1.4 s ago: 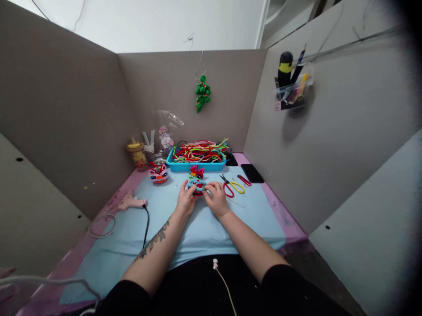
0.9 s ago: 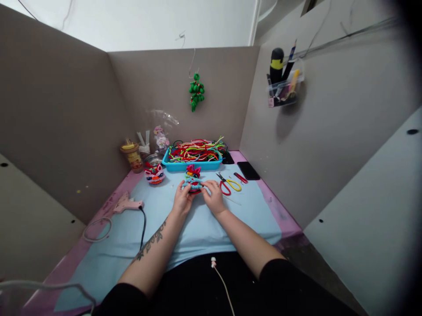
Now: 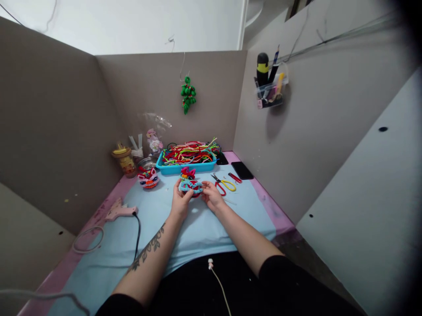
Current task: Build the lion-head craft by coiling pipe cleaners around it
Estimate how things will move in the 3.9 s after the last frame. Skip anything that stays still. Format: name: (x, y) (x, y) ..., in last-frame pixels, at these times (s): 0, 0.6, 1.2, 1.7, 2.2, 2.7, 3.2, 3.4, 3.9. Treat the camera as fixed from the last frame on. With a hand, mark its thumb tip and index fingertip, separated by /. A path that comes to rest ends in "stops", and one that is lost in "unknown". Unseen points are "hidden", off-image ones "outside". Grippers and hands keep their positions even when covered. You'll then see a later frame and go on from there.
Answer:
left hand: (192, 189)/(181, 180) (194, 190)/(181, 180) (188, 188)/(182, 183) (190, 188)/(183, 182) (195, 190)/(183, 183) (187, 188)/(175, 183) (188, 189)/(178, 183) (187, 188)/(177, 183) (181, 186)/(180, 183)
right hand: (202, 190)/(205, 183) (197, 193)/(194, 191) (198, 193)/(196, 191) (198, 192)/(197, 191) (198, 192)/(196, 193) (205, 188)/(205, 186) (200, 190)/(197, 190) stops

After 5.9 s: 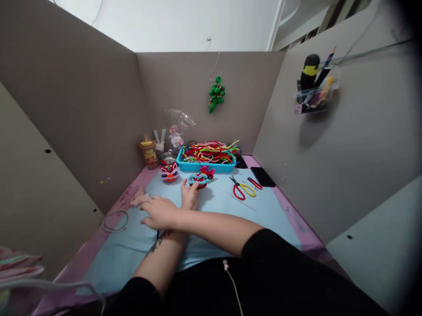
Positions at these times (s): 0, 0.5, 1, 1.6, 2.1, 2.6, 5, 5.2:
pink hot glue gun: (138, 198) (137, 196) (210, 161) (221, 194) (218, 196) (217, 195) (134, 201) (134, 201)
right hand: (139, 223)/(138, 212) (142, 201)/(140, 192) (199, 173)/(203, 167) (215, 202)/(212, 198) (214, 204)/(213, 199) (214, 204)/(212, 197) (179, 190)/(177, 189) (209, 186)/(208, 184)

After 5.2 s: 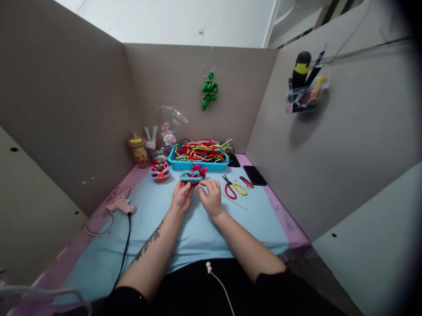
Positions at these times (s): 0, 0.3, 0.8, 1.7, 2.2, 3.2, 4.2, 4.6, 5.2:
left hand: (191, 183)/(188, 179) (195, 185)/(191, 180) (198, 185)/(192, 180) (188, 184)/(188, 183) (193, 184)/(192, 181) (199, 187)/(193, 182) (189, 181)/(189, 180) (193, 184)/(193, 180) (193, 184)/(192, 180)
right hand: (200, 186)/(198, 185) (200, 183)/(199, 183) (200, 184)/(199, 186) (201, 184)/(200, 186) (201, 185)/(200, 188) (202, 185)/(200, 186) (209, 183)/(208, 184) (205, 182)/(204, 181) (204, 185)/(206, 178)

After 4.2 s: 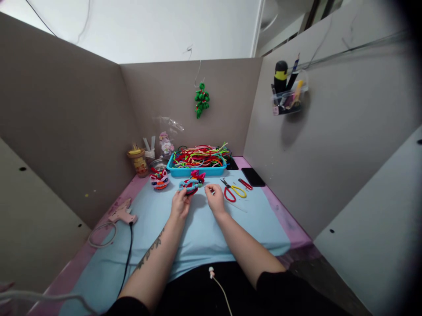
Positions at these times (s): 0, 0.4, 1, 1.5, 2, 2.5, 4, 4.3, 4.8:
right hand: (207, 188)/(206, 189) (202, 187)/(202, 187) (202, 190)/(204, 184) (200, 193)/(198, 191) (201, 193)/(199, 192) (203, 192)/(199, 189) (200, 191)/(195, 191) (201, 191)/(197, 189) (205, 191)/(203, 190)

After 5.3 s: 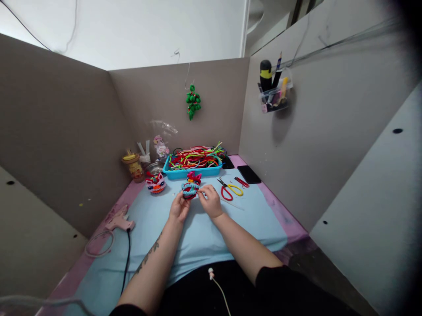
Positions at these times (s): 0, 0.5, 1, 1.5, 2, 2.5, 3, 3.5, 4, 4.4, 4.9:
left hand: (184, 191)/(184, 189) (186, 191)/(187, 189) (185, 190)/(187, 189) (185, 191)/(187, 188) (187, 192)/(189, 188) (188, 192)/(189, 187) (189, 192)/(189, 187) (187, 191)/(188, 186) (191, 193)/(189, 187) (193, 194)/(189, 186) (194, 195)/(186, 186)
right hand: (200, 192)/(197, 192) (201, 192)/(199, 193) (202, 192)/(199, 193) (202, 193)/(201, 186) (201, 192)/(202, 187) (202, 191)/(202, 187) (202, 191)/(201, 189) (203, 186)/(205, 186) (202, 186)/(204, 190) (202, 187)/(203, 189) (208, 182)/(204, 178)

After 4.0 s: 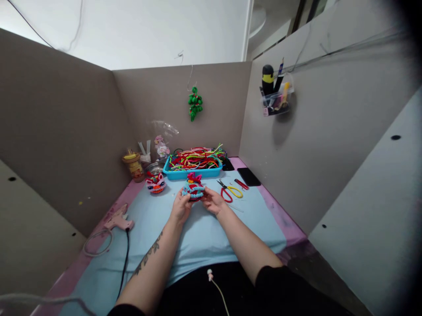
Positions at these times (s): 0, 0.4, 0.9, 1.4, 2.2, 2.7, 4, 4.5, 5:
left hand: (191, 194)/(189, 187) (193, 195)/(189, 187) (194, 196)/(186, 187) (191, 193)/(180, 191) (191, 195)/(188, 190) (190, 196)/(189, 191) (187, 191)/(186, 188) stops
right hand: (202, 187)/(204, 191) (202, 188)/(202, 190) (208, 184)/(205, 179) (197, 195)/(195, 192) stops

